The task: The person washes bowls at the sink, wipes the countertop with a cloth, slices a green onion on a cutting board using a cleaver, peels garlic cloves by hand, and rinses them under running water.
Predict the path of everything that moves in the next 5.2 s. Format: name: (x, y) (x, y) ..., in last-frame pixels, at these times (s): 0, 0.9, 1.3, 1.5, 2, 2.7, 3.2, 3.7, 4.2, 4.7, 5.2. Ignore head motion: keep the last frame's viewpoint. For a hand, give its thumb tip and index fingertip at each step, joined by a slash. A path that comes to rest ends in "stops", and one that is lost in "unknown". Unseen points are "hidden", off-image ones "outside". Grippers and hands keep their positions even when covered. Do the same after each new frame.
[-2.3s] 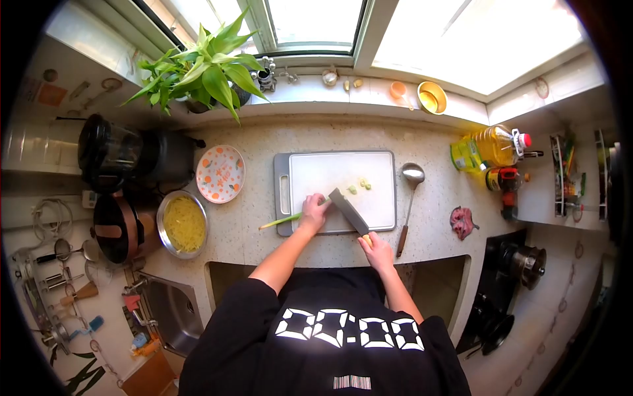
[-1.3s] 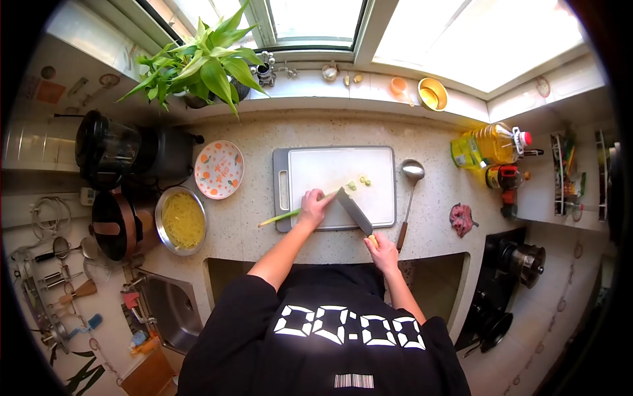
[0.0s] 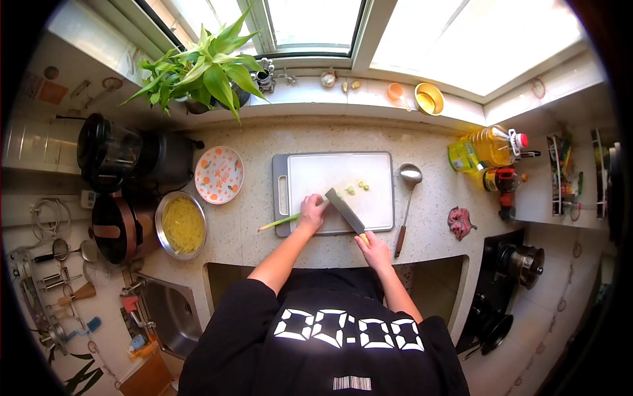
cleaver with wooden handle: (347, 212) (365, 209) (364, 214) (363, 217) (383, 187) stops
green onion stalk: (298, 216) (302, 204) (311, 187) (316, 187) (291, 151) (293, 96) (299, 97) stops
garlic clove: (344, 86) (344, 86) (344, 86) (344, 86) (344, 86) (344, 86) (344, 87) (343, 159) (328, 216) (324, 226) (321, 227)
left hand: (320, 211)/(331, 200) (332, 203)/(343, 194) (343, 189)/(352, 183) (343, 178)/(350, 168) (318, 135)/(319, 122) (327, 98)/(332, 89) (347, 90)/(341, 84) (348, 166)/(346, 155) (327, 223)/(326, 210) (320, 235)/(320, 222) (315, 232)/(316, 219)
right hand: (357, 238)/(365, 240) (370, 237)/(382, 235) (372, 239)/(385, 237) (376, 244)/(387, 240) (382, 218)/(391, 213) (383, 221)/(392, 213) (383, 221)/(389, 213) (372, 205)/(377, 196) (334, 216)/(335, 214) (328, 227)/(329, 222) (321, 236)/(325, 230)

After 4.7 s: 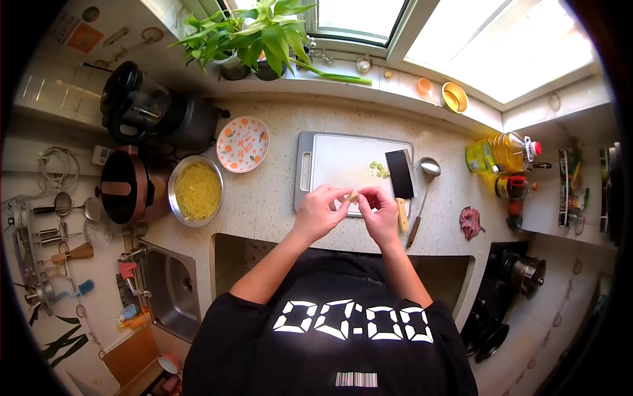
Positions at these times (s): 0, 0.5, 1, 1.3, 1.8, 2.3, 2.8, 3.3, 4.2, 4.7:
left hand: (349, 203)/(351, 191) (347, 198)/(348, 187) (346, 199)/(350, 187) (347, 201)/(351, 190) (348, 200)/(350, 190) (342, 191)/(347, 179) (349, 206)/(357, 194) (350, 209)/(359, 201) (343, 186)/(353, 179) (342, 181)/(349, 178)
right hand: (358, 197)/(359, 192) (351, 205)/(355, 199) (355, 198)/(356, 192) (354, 198)/(355, 194) (360, 197)/(362, 197) (366, 202)/(368, 200) (361, 204)/(360, 197) (365, 210)/(368, 205) (365, 202)/(372, 201) (355, 203)/(364, 183)

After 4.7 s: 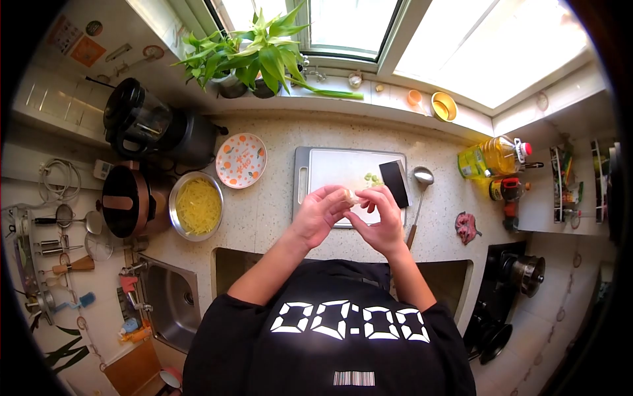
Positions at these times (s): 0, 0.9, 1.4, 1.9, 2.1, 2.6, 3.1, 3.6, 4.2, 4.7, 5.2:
garlic clove: (351, 198) (353, 202) (346, 201) (346, 203) (345, 205) (337, 191) (332, 187) (331, 188) (331, 188) (331, 188) hidden
garlic bulb: (354, 80) (354, 80) (354, 80) (354, 80) (354, 80) (354, 80) (354, 80) (354, 80) (358, 80) (362, 118) (308, 198)
garlic peel: hidden hidden (367, 198) (367, 196) (364, 197) (371, 199) (372, 208) (374, 198) (387, 194) (383, 197) (353, 222)
left hand: (337, 192)/(344, 189) (345, 199)/(347, 195) (338, 199)/(348, 190) (338, 201)/(351, 193) (338, 202)/(351, 194) (335, 191)/(338, 187) (331, 190)/(335, 184) (354, 115)/(351, 105) (364, 84)/(351, 81) (367, 128)/(358, 109) (316, 206)/(303, 191)
right hand: (350, 212)/(358, 193) (366, 204)/(364, 195) (378, 198)/(377, 193) (374, 197)/(376, 192) (362, 200)/(366, 186) (375, 200)/(376, 197) (375, 208)/(375, 204) (378, 198)/(377, 194) (389, 193)/(389, 190) (384, 197)/(384, 194) (356, 218)/(356, 215)

